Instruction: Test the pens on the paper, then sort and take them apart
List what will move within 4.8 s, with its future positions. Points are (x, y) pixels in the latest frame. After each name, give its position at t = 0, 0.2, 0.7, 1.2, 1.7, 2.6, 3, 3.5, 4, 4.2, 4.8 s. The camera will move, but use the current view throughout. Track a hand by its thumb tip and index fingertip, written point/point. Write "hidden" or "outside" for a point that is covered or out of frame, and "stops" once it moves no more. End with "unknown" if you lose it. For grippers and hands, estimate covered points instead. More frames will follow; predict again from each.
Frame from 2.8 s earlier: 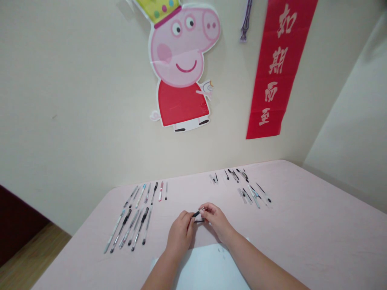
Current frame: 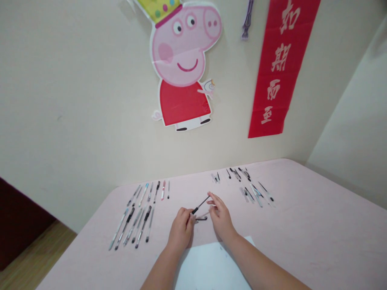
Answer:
clear pen barrel with black grip: (192, 213) (193, 214) (188, 211) (188, 215) (199, 229) (201, 226) (202, 225) (191, 214) (197, 191) (200, 184) (202, 176)
thin black ink refill: (203, 202) (212, 198) (213, 202) (214, 210) (205, 213) (200, 215) (200, 212) (199, 210) (204, 188) (206, 182) (208, 175)
left hand: (193, 215)/(196, 212) (194, 216)/(197, 213) (188, 214)/(188, 205) (190, 215)/(193, 212) (194, 220)/(195, 217) (190, 222)/(195, 211) (188, 219)/(194, 210) (181, 214)/(185, 208) (187, 217)/(193, 214) stops
right hand: (212, 208)/(208, 193) (218, 204)/(218, 190) (215, 200)/(215, 193) (212, 201)/(210, 195) (206, 212)/(199, 204) (203, 213)/(196, 211) (201, 213)/(196, 208) (198, 229)/(189, 218) (203, 201)/(196, 192) (204, 193)/(199, 185) (204, 184)/(201, 177)

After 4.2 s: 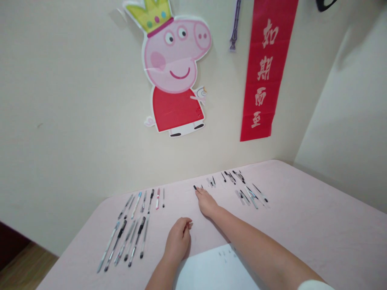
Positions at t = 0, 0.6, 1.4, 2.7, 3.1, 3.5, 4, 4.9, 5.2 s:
clear pen barrel with black grip: (196, 189) (198, 182) (197, 181) (200, 185) stops
slim translucent pen barrel: (163, 197) (163, 197) (163, 197) (163, 197) (163, 197) (164, 195) (172, 199) (190, 214) (186, 222)
small black pen end plug: (163, 206) (163, 206) (163, 206) (163, 206) hidden hidden hidden (169, 233) (170, 232)
left hand: (186, 227)/(192, 224) (186, 227)/(192, 224) (186, 227)/(192, 224) (186, 226)/(191, 226) (174, 214)/(177, 210) (166, 204)/(168, 206) (169, 211)/(170, 212) (190, 216)/(192, 216) (192, 220)/(195, 221)
right hand: (201, 198)/(195, 191) (201, 190)/(196, 182) (201, 189)/(197, 182) (198, 239)/(191, 221) (198, 239)/(190, 225) (198, 238)/(189, 225) (198, 238)/(189, 225) (207, 219)/(199, 211) (205, 216)/(199, 207)

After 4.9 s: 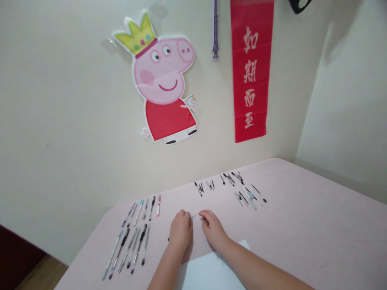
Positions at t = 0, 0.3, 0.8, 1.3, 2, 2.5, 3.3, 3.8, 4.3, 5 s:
slim translucent pen barrel: (189, 219) (185, 227) (186, 238) (185, 237) (185, 239) (186, 240) (185, 239) (182, 239) (184, 228) (186, 229)
small black pen end plug: (169, 239) (170, 238) (169, 258) (168, 257) (168, 258) (169, 259) (167, 258) (167, 259) (179, 248) (196, 235)
clear pen cap: (196, 216) (198, 221) (196, 226) (196, 226) (196, 227) (197, 227) (197, 225) (201, 220) (198, 225) hidden
left hand: (188, 221)/(191, 221) (190, 225)/(193, 226) (194, 231)/(198, 233) (195, 230)/(197, 233) (194, 230)/(198, 232) (195, 229)/(198, 232) (194, 229)/(198, 229) (191, 231)/(191, 226) (188, 226)/(189, 228) (173, 217)/(175, 218)
right hand: (205, 223)/(197, 215) (203, 221)/(197, 212) (197, 225)/(194, 223) (197, 224)/(194, 227) (197, 225)/(194, 228) (198, 224)/(194, 228) (198, 224)/(195, 228) (203, 219)/(199, 219) (204, 225)/(199, 224) (195, 228)/(196, 238)

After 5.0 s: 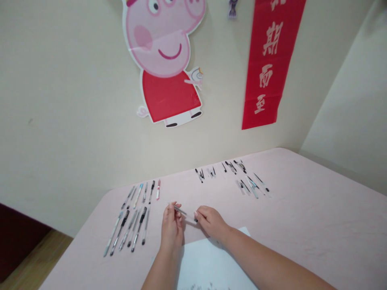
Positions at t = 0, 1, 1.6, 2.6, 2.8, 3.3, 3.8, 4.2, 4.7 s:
small black pen end plug: (196, 220) (195, 213) stops
left hand: (173, 203)/(175, 203) (184, 206)/(183, 206) (184, 206)/(183, 207) (185, 205)/(183, 208) (186, 205)/(184, 208) (190, 207)/(189, 207) stops
right hand: (195, 213)/(196, 223) (196, 214)/(197, 218) (196, 211)/(197, 218) (197, 214)/(197, 216) (197, 214)/(197, 215) (198, 213)/(197, 214) (197, 208)/(197, 217) (197, 214)/(196, 214) (196, 212)/(197, 217)

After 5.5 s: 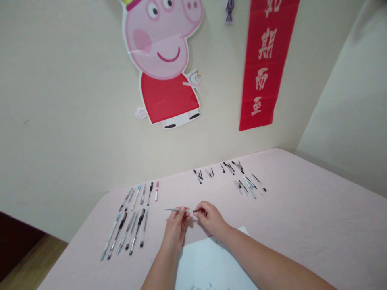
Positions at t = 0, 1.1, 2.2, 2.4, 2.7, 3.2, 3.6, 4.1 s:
slim translucent pen barrel: (178, 210) (179, 210) (176, 210) (184, 214) (187, 218) (191, 221) (194, 221) (196, 219)
thin black ink refill: hidden (186, 211) (194, 199) (194, 202) (193, 204) (191, 207) stops
left hand: (186, 207)/(185, 208) (187, 207)/(185, 208) (182, 206)/(181, 210) (193, 209)/(188, 214) (196, 215)/(179, 204) (196, 217)/(196, 222) (193, 219)/(193, 220) (193, 218)/(192, 220)
right hand: (196, 214)/(196, 214) (195, 215)/(193, 213) (209, 196)/(208, 199) (209, 198)/(207, 200) (210, 203)/(206, 203) (206, 208)/(199, 206) (205, 208)/(197, 206) (199, 215)/(191, 210)

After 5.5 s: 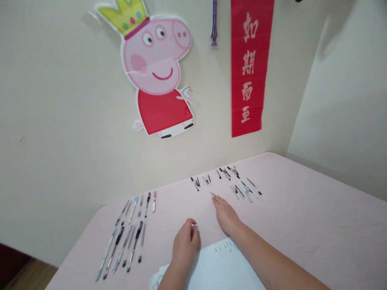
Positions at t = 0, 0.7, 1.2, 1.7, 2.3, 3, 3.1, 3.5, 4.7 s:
thin black ink refill: (213, 195) (224, 189) stops
pink and white pen: (154, 201) (154, 201) (154, 201) (154, 201) (154, 201) (154, 201) (154, 201) (155, 198) (196, 213)
left hand: (196, 228)/(197, 227) (196, 228)/(197, 227) (196, 228)/(197, 226) (194, 229)/(196, 232) (194, 230)/(196, 233) (168, 210)/(168, 206) (164, 210)/(163, 206) (162, 207)/(160, 207) (194, 225)/(185, 224)
right hand: (220, 209)/(210, 197) (229, 204)/(222, 192) (229, 203)/(222, 191) (217, 205)/(209, 196) (205, 222)/(196, 215) (205, 221)/(195, 215) (205, 222)/(195, 216) (204, 221)/(195, 215) (202, 206)/(200, 207)

